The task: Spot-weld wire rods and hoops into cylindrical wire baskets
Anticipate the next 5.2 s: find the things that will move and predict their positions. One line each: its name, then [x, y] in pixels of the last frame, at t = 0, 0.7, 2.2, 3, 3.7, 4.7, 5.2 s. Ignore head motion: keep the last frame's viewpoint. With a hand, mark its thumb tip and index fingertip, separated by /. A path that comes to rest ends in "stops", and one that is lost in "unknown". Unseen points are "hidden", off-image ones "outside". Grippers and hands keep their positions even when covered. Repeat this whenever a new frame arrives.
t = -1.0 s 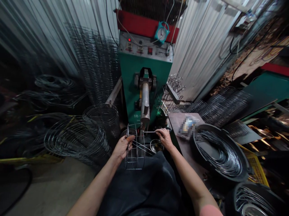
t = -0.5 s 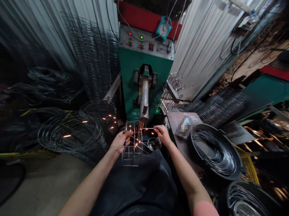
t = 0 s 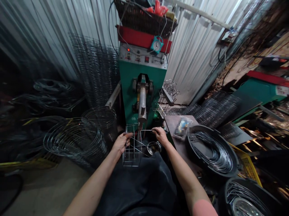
cylindrical wire basket with hoop handles: [133, 146] [134, 147] [134, 142] [132, 141] [133, 139] [130, 156] [138, 166]
left hand: [133, 135]/[129, 135] [133, 136]/[130, 135] [134, 134]/[130, 134] [132, 132]/[128, 133] [133, 129]/[129, 130] [127, 142]/[126, 142] [122, 201]/[127, 179]
right hand: [152, 131]/[151, 131] [143, 142]/[141, 140] [153, 134]/[150, 134] [153, 133]/[150, 134] [153, 129]/[151, 130] [133, 178]/[129, 173] [149, 144]/[145, 148]

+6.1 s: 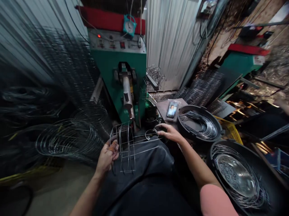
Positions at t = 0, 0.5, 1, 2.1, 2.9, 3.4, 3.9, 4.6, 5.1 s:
cylindrical wire basket with hoop handles: [124, 148] [121, 152] [125, 140] [128, 131] [128, 129] [127, 127] [128, 128] [118, 145] [128, 165]
left hand: [118, 142]/[117, 137] [119, 149]/[115, 143] [123, 136]/[118, 133] [126, 121]/[122, 122] [126, 120]/[121, 121] [124, 118]/[120, 119] [125, 117]/[120, 119] [99, 142]/[102, 138] [103, 144]/[103, 126]
right hand: [157, 133]/[155, 128] [142, 141]/[141, 141] [140, 127]/[142, 128] [139, 115]/[141, 118] [141, 120]/[143, 121] [138, 117]/[141, 118] [138, 115]/[140, 116] [155, 129]/[154, 123] [132, 129]/[135, 124]

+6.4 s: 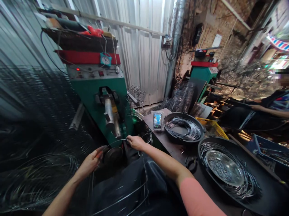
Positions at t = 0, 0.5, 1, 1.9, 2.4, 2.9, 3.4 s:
cylindrical wire basket with hoop handles: [120, 191] [118, 195] [121, 197] [126, 199] [130, 197] [129, 189] [127, 190]
right hand: [127, 140]/[126, 140] [123, 143]/[121, 141] [125, 144]/[121, 141] [126, 142]/[122, 140] [126, 141]/[122, 139] [126, 136]/[122, 135] [125, 136]/[122, 136]

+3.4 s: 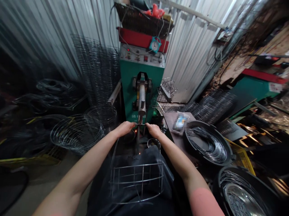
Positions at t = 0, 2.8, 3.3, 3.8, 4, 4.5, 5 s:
cylindrical wire basket with hoop handles: [137, 178] hidden hidden [126, 157] [126, 159] [122, 160] [126, 155]
small metal clip: hidden hidden hidden hidden [190, 157] [150, 138] [147, 133]

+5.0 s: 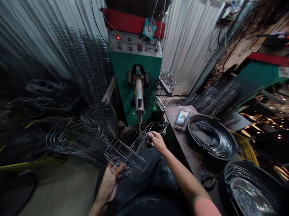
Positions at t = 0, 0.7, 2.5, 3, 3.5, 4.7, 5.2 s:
cylindrical wire basket with hoop handles: [126, 159] [125, 152] hidden hidden [128, 158] [125, 155] [125, 152]
small metal clip: [148, 133] [143, 127] hidden hidden hidden hidden hidden
left hand: [124, 167]/[118, 158] [123, 155]/[117, 151] unknown
right hand: [148, 133]/[148, 138] [143, 126]/[144, 130] [178, 154]/[175, 147] [243, 201]/[239, 201] [252, 203]/[252, 208] [148, 131]/[148, 136] [144, 128]/[144, 131]

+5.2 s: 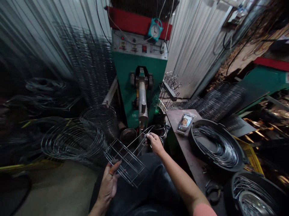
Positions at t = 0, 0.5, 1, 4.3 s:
cylindrical wire basket with hoop handles: [125, 162] [126, 159] [123, 156] [127, 193]
left hand: [117, 165]/[117, 163] [117, 157]/[116, 157] [119, 158]/[117, 158] unknown
right hand: [146, 135]/[146, 138] [145, 130]/[144, 133] [139, 159]/[138, 161] [170, 194]/[156, 185]

